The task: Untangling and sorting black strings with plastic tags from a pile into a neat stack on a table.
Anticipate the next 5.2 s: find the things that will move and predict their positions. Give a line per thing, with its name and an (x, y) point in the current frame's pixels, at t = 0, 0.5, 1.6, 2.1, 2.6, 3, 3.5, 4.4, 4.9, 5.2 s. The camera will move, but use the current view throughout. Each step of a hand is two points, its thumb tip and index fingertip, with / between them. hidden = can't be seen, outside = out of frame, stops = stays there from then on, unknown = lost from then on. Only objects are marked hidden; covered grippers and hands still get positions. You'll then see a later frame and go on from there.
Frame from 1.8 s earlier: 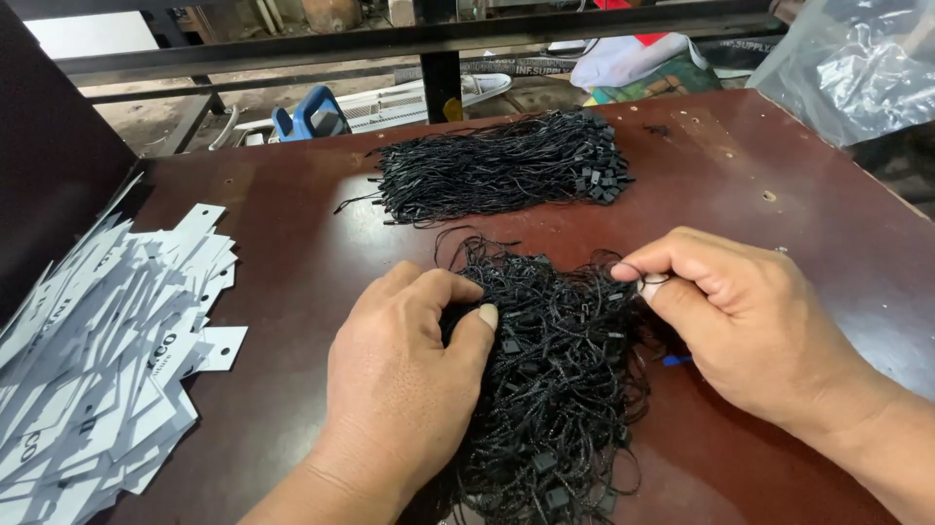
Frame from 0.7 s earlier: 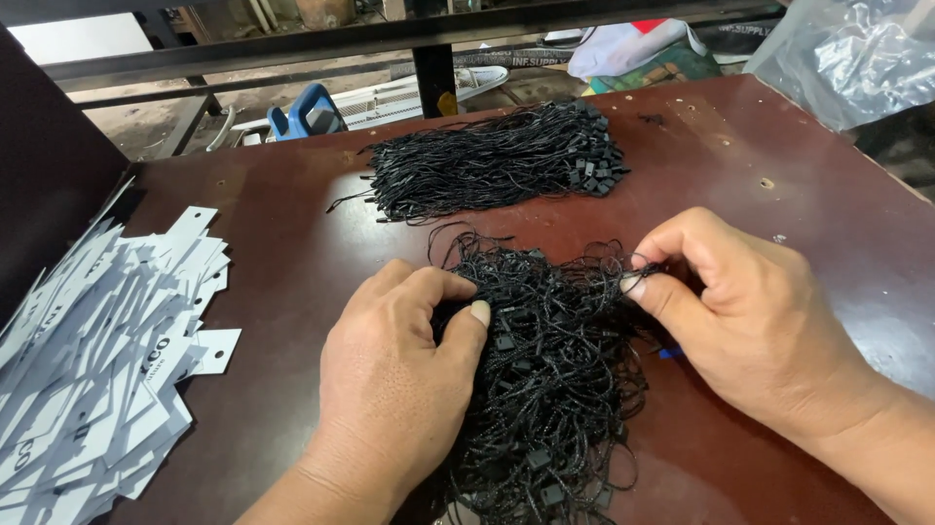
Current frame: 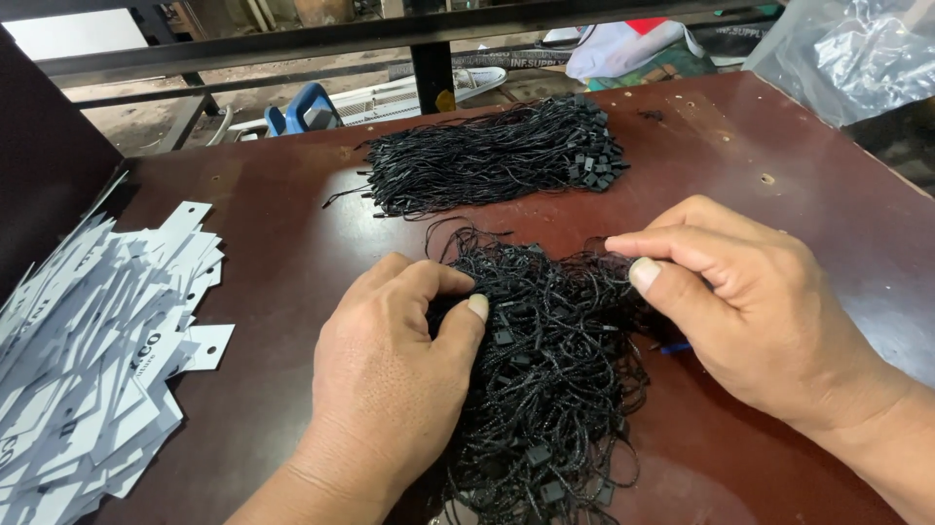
black string with plastic tag: hidden hidden hidden hidden hidden (588, 265) (585, 247) (586, 257) (585, 230) (561, 210)
left hand: (474, 302)/(471, 295) (472, 298)/(473, 294) (474, 298)/(474, 293) (639, 241)/(621, 188) (550, 226)/(556, 260) (577, 255)/(589, 289) (539, 249)/(534, 197) (571, 279)/(544, 297) (524, 250)/(491, 267) (423, 209)/(444, 191)
right hand: (646, 266)/(611, 250) (636, 268)/(664, 265) (654, 261)/(631, 240) (583, 175)/(541, 120) (626, 257)/(606, 225) (582, 274)/(570, 269) (599, 254)/(581, 264) (615, 254)/(599, 249) (657, 226)/(637, 229) (649, 229)/(632, 238)

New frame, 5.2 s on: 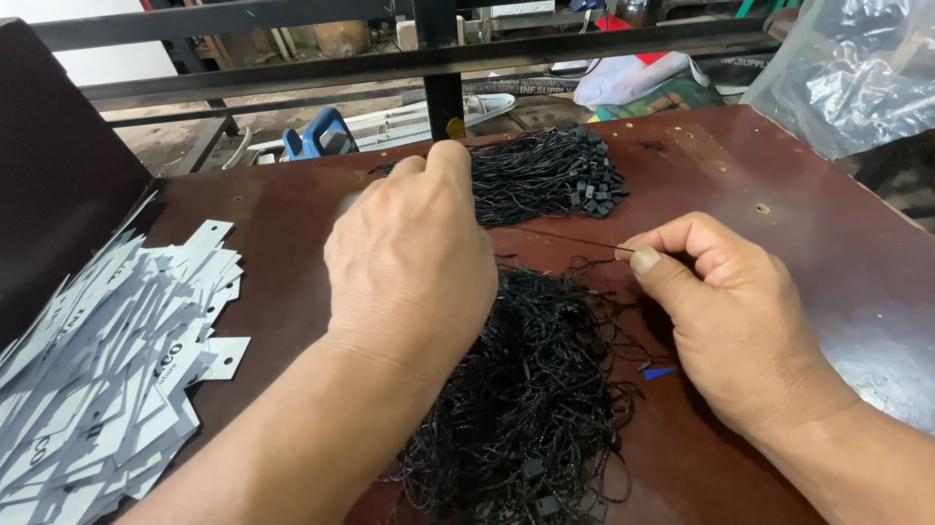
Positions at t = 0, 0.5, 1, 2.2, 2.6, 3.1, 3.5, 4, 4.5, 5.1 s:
black string with plastic tag: (558, 236) (571, 240) (582, 271) (584, 271) (582, 269) (573, 233) (511, 249) (492, 259) (491, 218) (492, 195)
left hand: (428, 234)/(448, 218) (490, 230)/(510, 196) (509, 314)/(502, 323) (505, 339)/(509, 349) (499, 279)/(509, 294) (501, 246)/(522, 227) (380, 247)/(392, 266) (354, 260)/(356, 282) (345, 216)/(350, 201) (365, 209)/(349, 202)
right hand: (642, 255)/(626, 263) (633, 262)/(620, 275) (641, 264)/(623, 273) (638, 265)/(622, 274) (630, 264)/(616, 271) (635, 260)/(621, 267) (637, 255)/(633, 261) (641, 254)/(621, 258) (641, 223)/(639, 214) (627, 176)/(624, 178)

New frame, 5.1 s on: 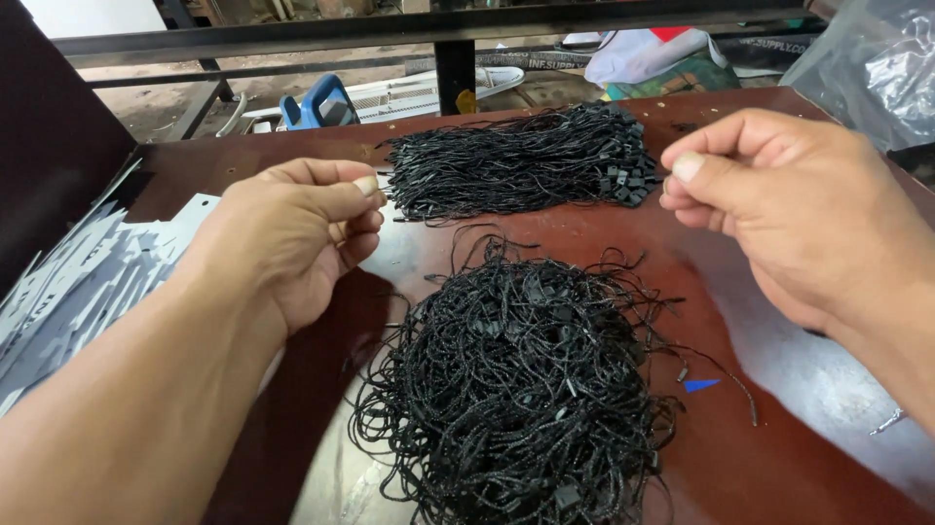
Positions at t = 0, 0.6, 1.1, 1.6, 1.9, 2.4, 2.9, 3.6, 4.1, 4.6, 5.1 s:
black string with plastic tag: (526, 178) (517, 138) (518, 133) hidden hidden hidden hidden hidden hidden hidden hidden
black string with plastic tag: hidden hidden hidden hidden hidden (677, 308) (662, 244) (675, 247) (644, 257) (698, 223) (698, 241)
left hand: (381, 188)/(364, 178) (375, 158)/(385, 149) (394, 143)/(395, 160) (369, 155)/(387, 151) (549, 340)/(509, 317) (651, 297)/(607, 193) (580, 313)/(594, 319) (537, 274)/(553, 304) (545, 221)/(463, 142) (622, 309)/(610, 355) (632, 219)/(631, 161)
right hand: (681, 161)/(677, 164) (651, 120)/(653, 121) (640, 117)/(641, 121) (679, 137)/(664, 123) (650, 343)/(626, 312) (698, 314)/(689, 308) (752, 175)/(748, 186) (743, 200)/(733, 167) (707, 240)/(696, 192) (791, 131)/(790, 109) (714, 244)/(693, 239)

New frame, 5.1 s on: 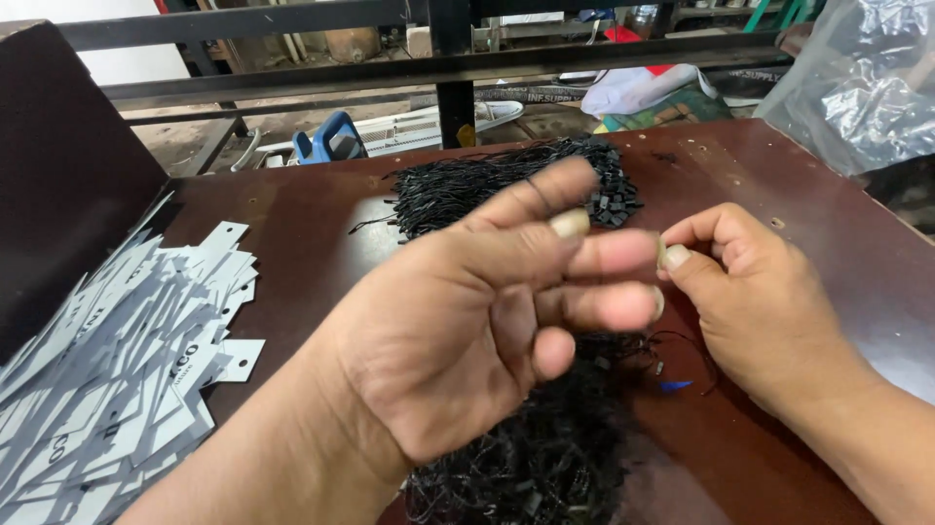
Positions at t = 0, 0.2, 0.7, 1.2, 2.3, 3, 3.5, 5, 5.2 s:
black string with plastic tag: (656, 251) (641, 260) (587, 205) (519, 163) hidden hidden hidden hidden hidden
black string with plastic tag: hidden hidden hidden hidden hidden (620, 296) (634, 292) (693, 178) (656, 215)
left hand: (583, 229)/(587, 184) (541, 228)/(545, 241) (486, 217)/(498, 243) (400, 180)/(404, 196) (393, 179)/(402, 187) (487, 313)/(484, 314) (488, 314)/(488, 317) (616, 244)/(626, 266) (553, 300)/(544, 326)
right hand: (680, 255)/(663, 251) (688, 251)/(671, 238) (692, 174)/(693, 168) (634, 140)/(639, 146) (649, 147)/(642, 128) (646, 293)/(643, 296) (665, 291)/(661, 285) (761, 96)/(760, 84) (756, 119)/(749, 122)

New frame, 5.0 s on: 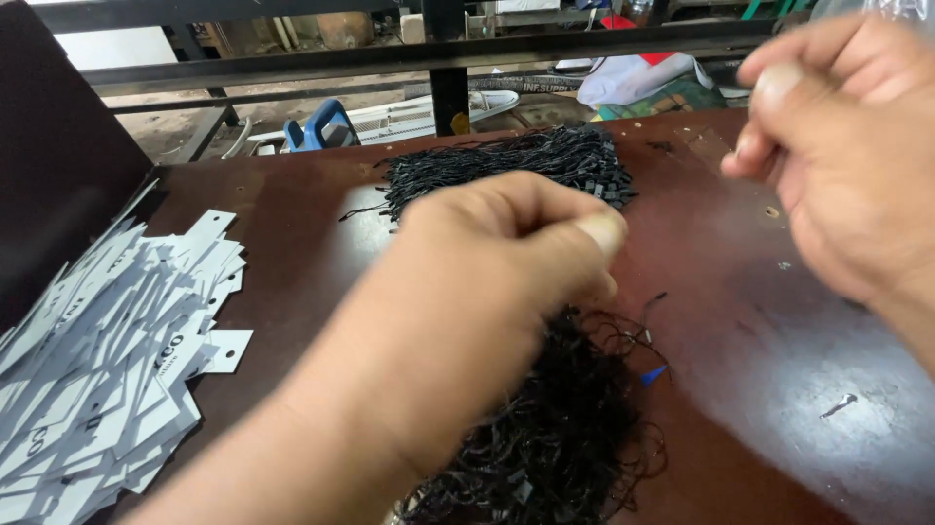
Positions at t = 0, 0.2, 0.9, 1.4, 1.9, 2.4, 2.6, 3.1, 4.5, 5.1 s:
black string with plastic tag: (690, 163) (652, 202) (632, 234) (554, 223) (515, 158) (509, 152) hidden hidden hidden hidden
left hand: (611, 230)/(621, 252) (546, 288)/(538, 314) (549, 268)/(549, 276) (423, 233)/(422, 246) (404, 168)/(392, 194) (405, 168)/(403, 176) (374, 170)/(383, 165) (520, 306)/(512, 310) stops
right hand: (759, 80)/(758, 68) (753, 105)/(746, 107) (709, 195)/(703, 197) (689, 208)/(686, 215) (630, 144)/(634, 146) (608, 133)/(607, 132) (652, 130)/(648, 120) (623, 307)/(622, 317) (630, 319)/(622, 313) (620, 284)/(591, 261)

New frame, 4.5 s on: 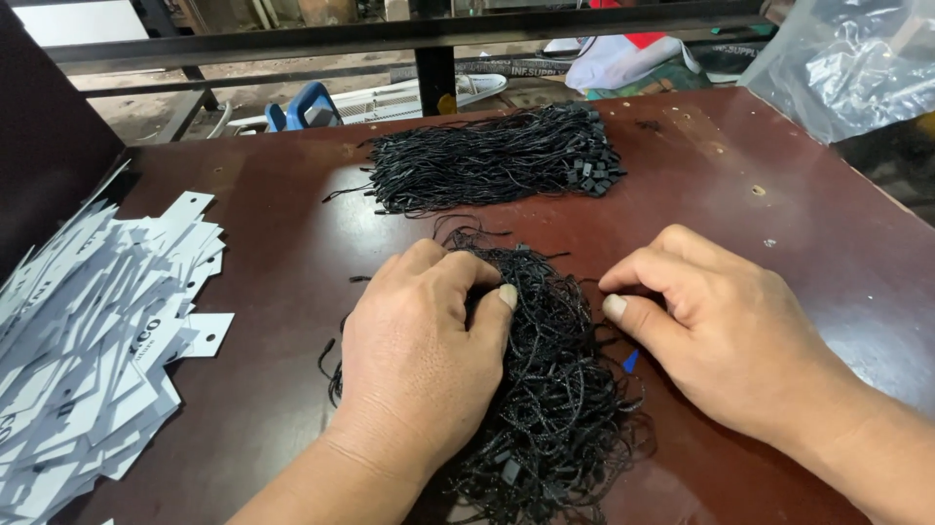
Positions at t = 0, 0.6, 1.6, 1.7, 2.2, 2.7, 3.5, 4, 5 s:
black string with plastic tag: hidden hidden hidden (550, 315) (570, 294) (590, 292) (595, 304) (606, 298) (643, 206)
left hand: (506, 290)/(496, 295) (508, 292)/(503, 295) (504, 293)/(497, 298) (504, 295)/(499, 298) (503, 289)/(499, 302) (591, 304)/(581, 230) (507, 325)/(524, 319) (528, 361)/(538, 354) (629, 254)/(632, 267)
right hand: (615, 300)/(607, 295) (605, 265)/(576, 241) (545, 324)/(547, 316) (551, 321)/(561, 322) (593, 289)/(593, 289) (584, 290)/(595, 291) (624, 303)/(629, 303) (638, 286)/(613, 283) (640, 173)/(619, 135)

